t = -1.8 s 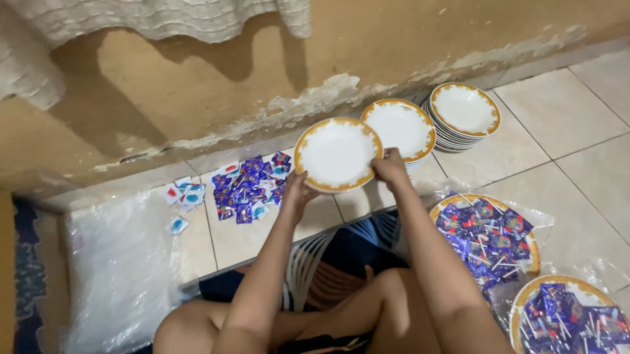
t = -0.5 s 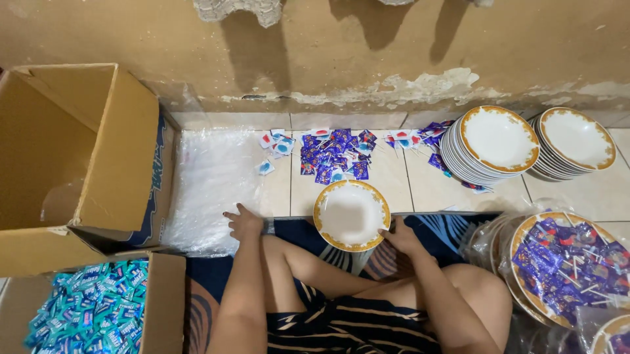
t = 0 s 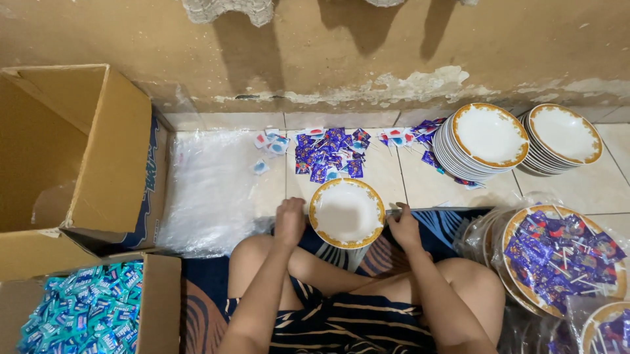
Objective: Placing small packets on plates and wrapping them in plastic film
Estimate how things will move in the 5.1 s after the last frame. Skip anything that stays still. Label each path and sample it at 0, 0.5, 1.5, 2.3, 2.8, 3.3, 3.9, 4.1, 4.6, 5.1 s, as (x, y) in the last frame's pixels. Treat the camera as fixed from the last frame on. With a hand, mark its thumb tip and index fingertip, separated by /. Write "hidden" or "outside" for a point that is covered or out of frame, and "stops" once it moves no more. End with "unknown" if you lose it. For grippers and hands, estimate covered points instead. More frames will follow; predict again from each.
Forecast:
white plate with gold rim: (346, 213) (346, 213) (346, 211) (371, 215) (352, 249) (355, 257) (355, 250) (359, 239) (359, 211) (358, 205)
clear plastic bag: (258, 182) (340, 188) (321, 177) (324, 161) (340, 163) (351, 167) (347, 165) (349, 164) (348, 168) (346, 168)
left hand: (299, 210)/(304, 203) (357, 235)/(362, 222) (276, 195)/(279, 203) (286, 194)/(292, 195) (310, 201)/(309, 200) (318, 210)/(316, 207) (317, 205)/(318, 206) (321, 217)/(319, 210) (330, 218)/(330, 216) (330, 215)/(327, 215)
right hand: (388, 215)/(398, 203) (368, 223)/(374, 206) (375, 218)/(382, 219) (408, 209)/(410, 204) (375, 217)/(372, 204) (371, 219)/(366, 209) (375, 217)/(368, 207) (382, 212)/(377, 205) (398, 210)/(401, 207) (394, 214)/(401, 209)

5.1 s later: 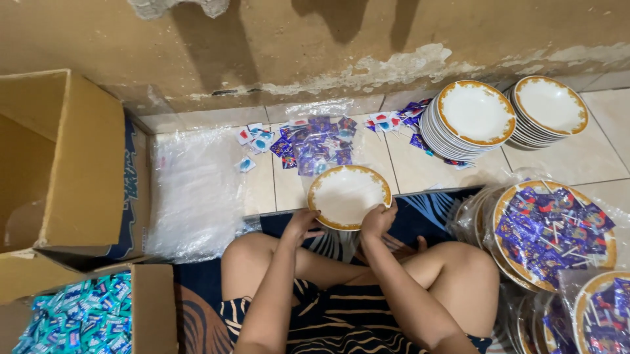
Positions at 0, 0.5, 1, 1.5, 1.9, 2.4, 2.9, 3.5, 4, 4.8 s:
white plate with gold rim: (349, 198) (358, 187) (335, 193) (342, 183) (342, 186) (339, 194) (341, 183) (342, 178) stops
clear plastic bag: (333, 162) (338, 168) (325, 176) (336, 182) (339, 187) (339, 198) (344, 199) (348, 201) (342, 200) (341, 197)
left hand: (321, 211)/(319, 211) (338, 206)/(332, 209) (307, 186)/(306, 192) (334, 201)/(328, 200) (333, 203)/(325, 206) (312, 192)/(305, 194) (329, 198)/(322, 194) (332, 203)/(321, 195) (322, 217)/(314, 210) (321, 224)/(323, 211)
right hand: (387, 203)/(394, 198) (390, 201)/(397, 197) (364, 207)/(368, 196) (355, 210)/(368, 204) (356, 207)/(367, 199) (345, 216)/(354, 211) (349, 202)/(354, 204) (352, 195)/(364, 187) (342, 201)/(352, 193) (343, 203)/(353, 192)

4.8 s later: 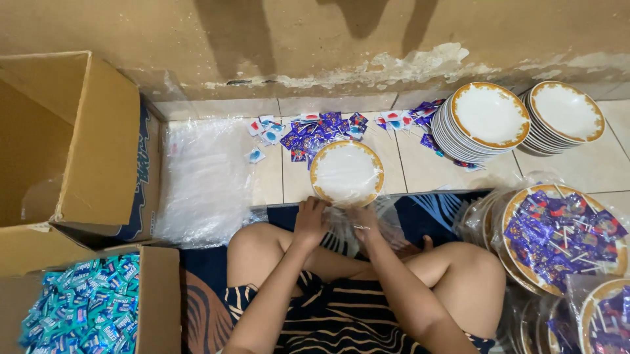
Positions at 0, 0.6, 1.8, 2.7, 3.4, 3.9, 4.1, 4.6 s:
white plate with gold rim: (346, 174) (346, 174) (344, 181) (345, 182) (344, 181) (344, 181) (344, 181) (343, 187)
left hand: (326, 220)/(329, 207) (311, 194)/(315, 189) (311, 197)/(317, 200) (309, 210)/(310, 198) (315, 227)/(317, 213) (316, 197)/(302, 195) (309, 211)/(315, 202) (304, 195)/(315, 199)
right hand: (349, 200)/(359, 190) (374, 220)/(373, 200) (373, 202)/(371, 207) (371, 207)/(371, 192) (377, 193)/(372, 192) (369, 205)/(370, 209) (380, 208)/(380, 212) (373, 203)/(381, 210)

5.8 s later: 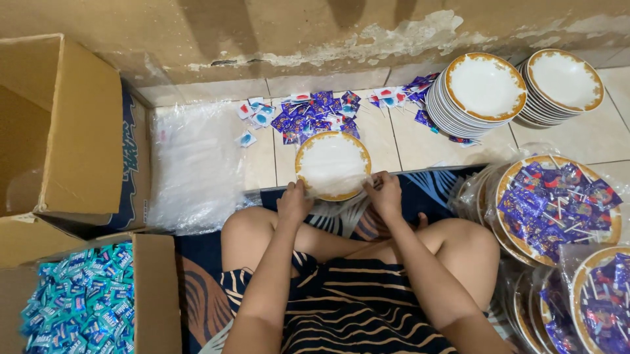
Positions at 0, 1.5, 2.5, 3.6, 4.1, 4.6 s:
clear plastic bag: (333, 164) (336, 181) (332, 163) (332, 174) stops
left hand: (309, 199)/(304, 189) (301, 173)/(306, 180) (314, 201)/(322, 196) (298, 190)/(304, 187) (318, 187)/(313, 178) (310, 176)/(309, 181)
right hand: (366, 184)/(373, 179) (369, 186)/(378, 192) (364, 190)/(357, 188) (360, 187)/(351, 184) (356, 174)/(361, 179) (362, 186)/(367, 192)

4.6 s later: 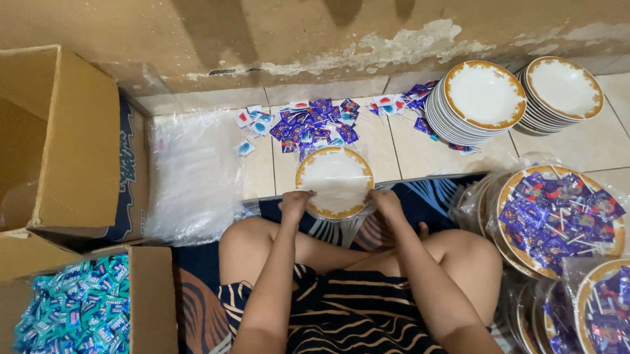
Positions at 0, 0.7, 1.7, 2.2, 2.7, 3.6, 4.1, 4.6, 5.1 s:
purple packet with red lollipop: (348, 135) (345, 127) (335, 180) (333, 175) stops
purple and white packet with blue lollipop: (244, 148) (245, 143) (259, 150) (278, 170) (284, 183) (325, 201) (329, 191) (326, 178) (326, 178)
left hand: (310, 185)/(309, 190) (265, 165)/(260, 160) (271, 175)/(266, 160) (283, 189)/(285, 175) (287, 184)/(281, 173) (316, 202)/(313, 198) (292, 188)/(293, 188) (290, 172)/(290, 170) (298, 147)/(295, 139)
right hand: (362, 196)/(367, 201) (343, 151)/(342, 143) (344, 183)/(337, 173) (347, 211)/(342, 208) (328, 220)/(331, 203) (338, 207)/(336, 202) (336, 221)/(334, 212) (322, 216)/(334, 212) (398, 137)/(413, 129)

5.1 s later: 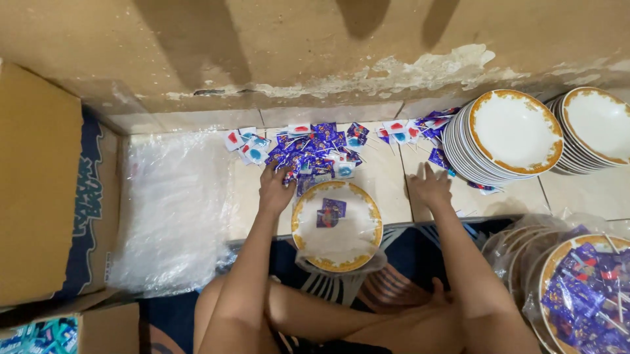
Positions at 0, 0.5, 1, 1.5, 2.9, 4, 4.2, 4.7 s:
bunch of purple and white lollipop packets: (421, 129) (421, 129) (421, 129) (421, 129) (421, 129) (414, 129) (409, 131) (397, 141)
left hand: (294, 182)/(291, 171) (310, 175)/(306, 165) (313, 178)/(311, 167) (319, 178)/(317, 168) (319, 187)/(318, 175) (308, 164)/(300, 154) stops
right hand: (409, 174)/(426, 164) (429, 169)/(446, 166) (448, 185)/(469, 181) (437, 187)/(453, 178) (405, 187)/(433, 173) (405, 131)/(421, 117) (398, 138)/(415, 124) (405, 136)/(422, 119)

